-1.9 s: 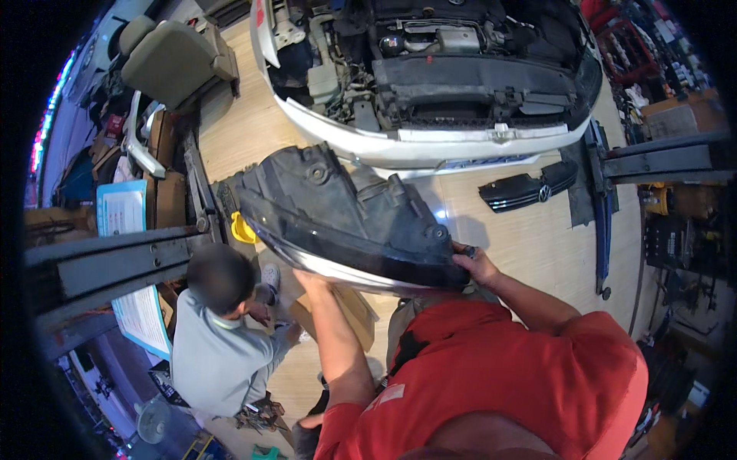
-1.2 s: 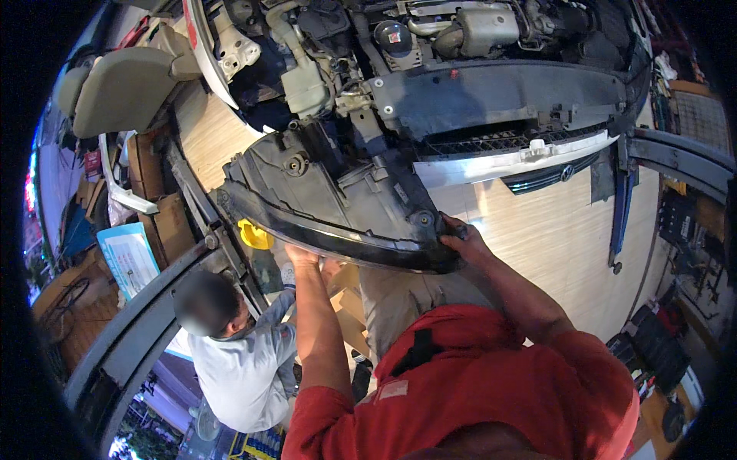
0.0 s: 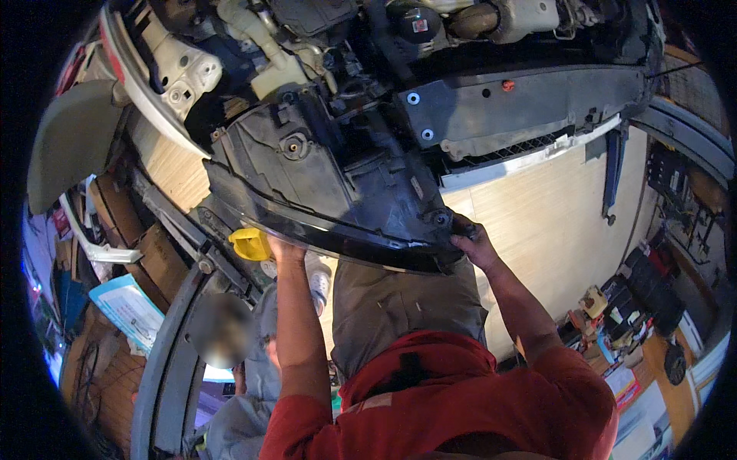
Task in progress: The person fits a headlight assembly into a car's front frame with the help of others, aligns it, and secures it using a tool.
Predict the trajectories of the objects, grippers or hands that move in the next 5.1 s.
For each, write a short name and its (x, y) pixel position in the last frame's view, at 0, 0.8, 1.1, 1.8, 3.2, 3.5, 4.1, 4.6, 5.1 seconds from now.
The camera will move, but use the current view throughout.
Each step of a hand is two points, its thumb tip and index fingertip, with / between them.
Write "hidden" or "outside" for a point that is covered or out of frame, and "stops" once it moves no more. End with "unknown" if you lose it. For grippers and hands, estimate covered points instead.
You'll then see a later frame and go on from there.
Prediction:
black headlight assembly: (334, 193) (327, 196) (319, 193) (325, 194) (331, 193) (331, 195) (334, 192) (334, 186) (330, 188)
left hand: (268, 212)/(282, 197) (253, 219)/(268, 206) (249, 218)/(264, 205) (369, 100)/(372, 95) (362, 138)/(375, 138) (381, 128)/(386, 132) (384, 125)/(381, 138) (379, 127)/(376, 136) (370, 134)/(374, 141)
right hand: (448, 238)/(444, 214) (444, 234)/(439, 206) (436, 233)/(434, 211) (435, 241)/(434, 209) (438, 219)/(437, 202) (438, 221)/(439, 200) (441, 223)/(436, 206) (440, 218)/(436, 201) (435, 213)/(433, 199)

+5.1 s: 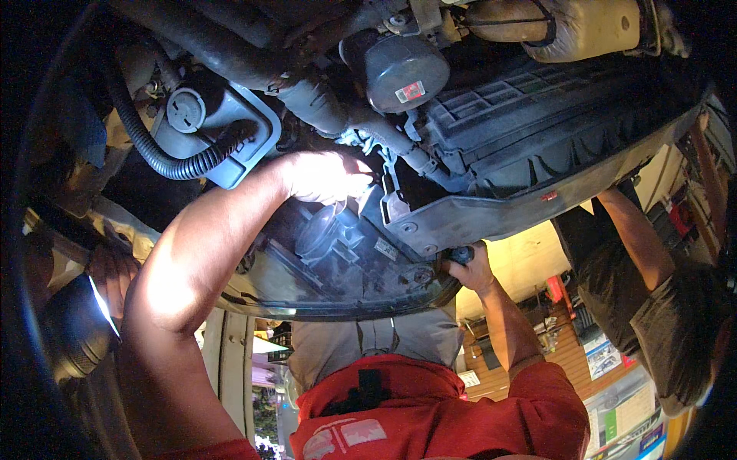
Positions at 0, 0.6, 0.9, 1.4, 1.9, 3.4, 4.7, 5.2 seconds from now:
black headlight assembly: (332, 255) (328, 251) (328, 245) (318, 242) (325, 234) (313, 218) (305, 240) (308, 233)
left hand: (364, 185)/(372, 182) (350, 198)/(365, 185) (346, 194)/(365, 180) (347, 172)/(347, 169) (287, 211)/(288, 181) (208, 266)/(219, 236) (212, 292)/(228, 280) (270, 299)/(282, 296)
right hand: (444, 264)/(442, 244) (442, 260)/(443, 238) (439, 256)/(441, 239) (439, 251)/(444, 226) (442, 245)/(443, 222) (469, 230)/(468, 214) (456, 235)/(455, 223) (465, 225)/(462, 217)

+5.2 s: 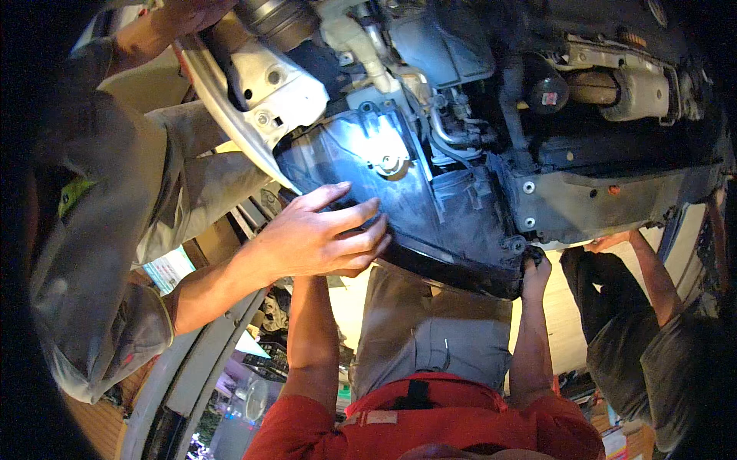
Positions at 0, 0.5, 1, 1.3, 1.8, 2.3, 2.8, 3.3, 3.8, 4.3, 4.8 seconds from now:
black headlight assembly: (403, 205) (406, 204) (415, 209) (416, 200) (407, 201) (404, 205) (410, 208) (415, 203) (426, 194) (415, 192) (407, 201)
left hand: (357, 236)/(381, 230) (365, 151)/(408, 147) (368, 132)/(392, 156) (366, 132)/(398, 165) (298, 217)/(313, 202) (303, 218)/(318, 201) (299, 219)/(313, 207) (309, 218)/(318, 200) (315, 213)/(324, 199) (314, 223)/(329, 202) (323, 218)/(334, 202)
right hand: (524, 256)/(523, 249) (531, 258)/(529, 252) (543, 257)/(546, 246) (546, 253)/(547, 244) (536, 253)/(535, 248) (530, 257)/(530, 252) (530, 252)/(530, 246) (540, 252)/(537, 247) (554, 246)/(549, 242) (501, 219)/(514, 174) (444, 195)/(444, 168)

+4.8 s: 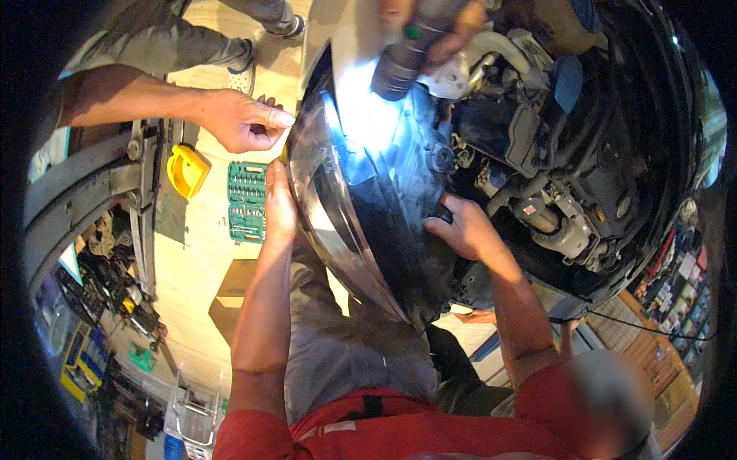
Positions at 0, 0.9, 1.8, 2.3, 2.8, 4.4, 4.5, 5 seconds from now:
black headlight assembly: (378, 207) (374, 203) (367, 207) (374, 204) (374, 204) (325, 241) (325, 241) (415, 228)
left hand: (272, 164)/(286, 156) (265, 160)/(284, 150) (261, 168)/(278, 157) (265, 162)/(282, 152) (268, 162)/(282, 150) (210, 228)/(209, 217) (200, 227)/(200, 217) (434, 201)/(429, 197)
right hand: (423, 223)/(427, 201) (415, 226)/(433, 209) (410, 234)/(425, 213) (411, 232)/(427, 213) (413, 228)/(427, 208) (368, 269)/(391, 224) (370, 269)/(393, 226) (424, 264)/(421, 250)

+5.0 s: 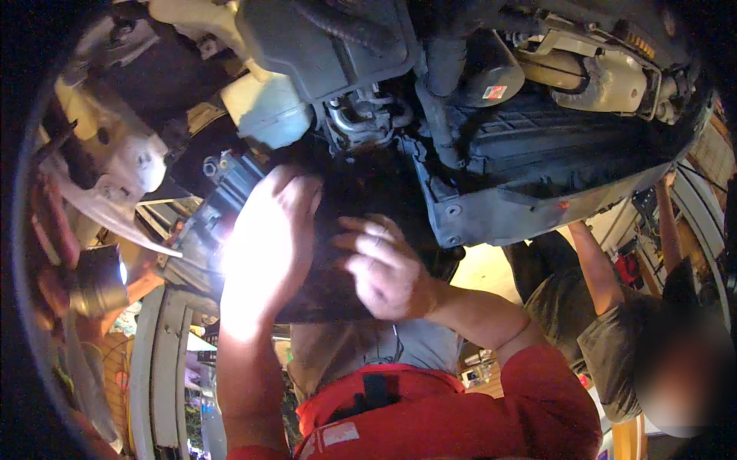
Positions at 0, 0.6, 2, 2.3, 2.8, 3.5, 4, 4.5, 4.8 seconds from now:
black headlight assembly: (309, 255) (299, 248) (295, 248) (294, 248) (293, 246) (285, 246) (290, 246) stops
left hand: (310, 209)/(308, 202) (364, 276)/(339, 232) (375, 275)/(369, 235) (376, 276)/(369, 234) (373, 275)/(368, 233) (361, 267)/(366, 232) (371, 271)/(369, 234) (372, 268)/(371, 234) (367, 267)/(371, 233)
right hand: (361, 269)/(343, 262) (364, 188)/(372, 179) (368, 206)/(389, 193) (359, 200)/(384, 189) (365, 195)/(391, 180) (369, 190)/(373, 182) (368, 192)/(381, 180) (367, 193)/(392, 190) (371, 195)/(389, 181)

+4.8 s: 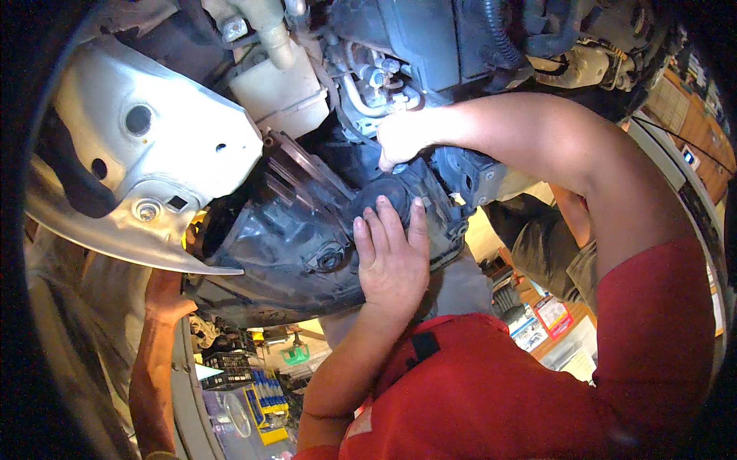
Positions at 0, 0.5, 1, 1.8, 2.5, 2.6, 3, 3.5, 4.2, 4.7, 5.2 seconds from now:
black headlight assembly: (334, 230) (337, 225) (331, 228) (328, 231) (368, 228) stops
left hand: (414, 237)/(413, 205) (420, 232)/(415, 198) (416, 240)/(411, 204) (413, 233)/(405, 200) (325, 67)/(326, 62) (318, 73)/(318, 68) (337, 75)/(332, 65) (334, 74)/(317, 62) (375, 45)/(377, 64) (370, 54)/(367, 54) (375, 84)/(371, 79)
right hand: (389, 174)/(399, 158) (388, 165)/(400, 150) (379, 147)/(395, 134) (317, 84)/(321, 78) (374, 109)/(359, 107) (377, 141)/(360, 135) (434, 214)/(418, 203) (417, 221)/(403, 209) (415, 215)/(403, 203) (432, 231)/(419, 219) (449, 228)/(437, 217)

